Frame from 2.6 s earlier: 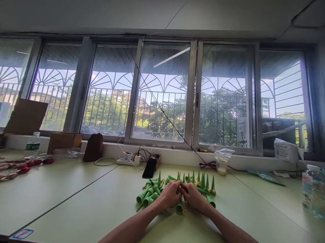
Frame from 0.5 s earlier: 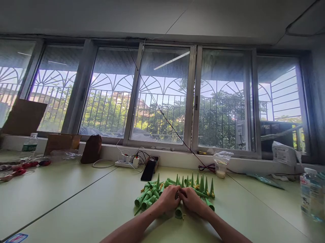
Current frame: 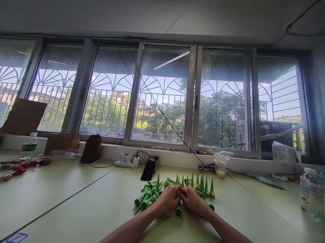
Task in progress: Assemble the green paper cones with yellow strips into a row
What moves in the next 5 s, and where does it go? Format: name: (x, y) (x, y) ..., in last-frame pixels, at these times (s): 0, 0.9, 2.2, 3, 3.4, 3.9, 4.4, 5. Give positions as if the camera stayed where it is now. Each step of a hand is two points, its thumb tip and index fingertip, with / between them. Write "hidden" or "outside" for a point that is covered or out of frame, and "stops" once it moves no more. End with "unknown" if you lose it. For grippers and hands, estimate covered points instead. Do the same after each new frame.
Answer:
green paper cone: hidden hidden (180, 186) (186, 186) (187, 186) (186, 187) (185, 192) (185, 185)
left hand: (178, 199)/(181, 197) (179, 197)/(180, 196) (182, 194)/(183, 185) (180, 192)/(182, 182) (181, 192)/(182, 183) (180, 191)/(182, 184) (180, 188)/(182, 185) (185, 194)/(180, 201)
right hand: (178, 193)/(180, 201) (179, 190)/(181, 199) (184, 180)/(185, 184) (190, 175)/(191, 180) (189, 176)/(189, 180) (188, 179)/(188, 183) (185, 185)/(186, 188) (185, 180)/(185, 181)

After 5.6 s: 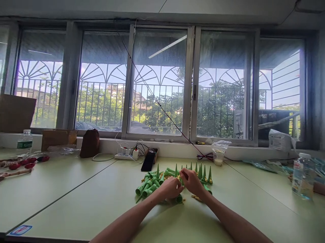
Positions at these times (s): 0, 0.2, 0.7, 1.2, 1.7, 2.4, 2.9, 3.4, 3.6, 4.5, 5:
green paper cone: (179, 198) (179, 198) (177, 192) (176, 183) (176, 181) (175, 180) (173, 174) stops
yellow ribbon strip: (184, 200) (184, 200) (184, 200) (181, 201) hidden hidden (176, 180) (178, 173) stops
left hand: (181, 188)/(179, 193) (179, 187)/(179, 192) (179, 183)/(180, 186) (178, 178)/(180, 176) (177, 181)/(179, 169) (177, 183)/(177, 182) (174, 175)/(174, 175) (177, 166)/(175, 169) (175, 164)/(175, 168) (175, 163)/(174, 167) (177, 165)/(175, 169)
right hand: (181, 172)/(181, 178) (179, 176)/(180, 182) (183, 177)/(184, 179) (183, 199)/(183, 197) (180, 200)/(181, 197) (183, 197)/(181, 198) (180, 184)/(180, 184) (180, 174)/(181, 175) (180, 174)/(181, 175) (180, 175)/(179, 177) (179, 173)/(177, 175)

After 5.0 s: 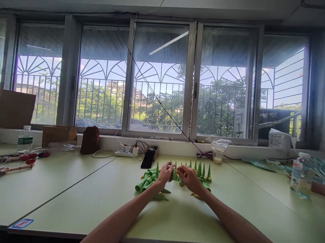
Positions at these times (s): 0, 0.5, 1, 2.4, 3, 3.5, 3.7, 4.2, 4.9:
left hand: (176, 163)/(175, 167) (175, 163)/(174, 167) (175, 163)/(174, 167) (176, 166)/(174, 170) (176, 167)/(175, 170) (176, 166)/(174, 172) (176, 167)/(174, 172) (177, 165)/(175, 174) (176, 163)/(177, 175)
right hand: (178, 171)/(177, 173) (178, 171)/(176, 173) (177, 171)/(176, 174) (177, 174)/(178, 178) (177, 176)/(178, 179) stops

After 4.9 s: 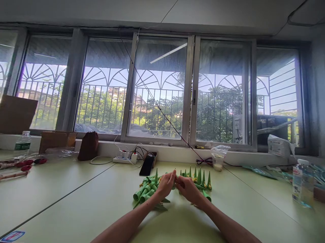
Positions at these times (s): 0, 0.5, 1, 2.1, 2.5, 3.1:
right hand: (178, 185)/(180, 187) (178, 185)/(180, 188) (178, 185)/(179, 188) (178, 187)/(179, 190) (177, 189)/(177, 191) (176, 190)/(175, 192)

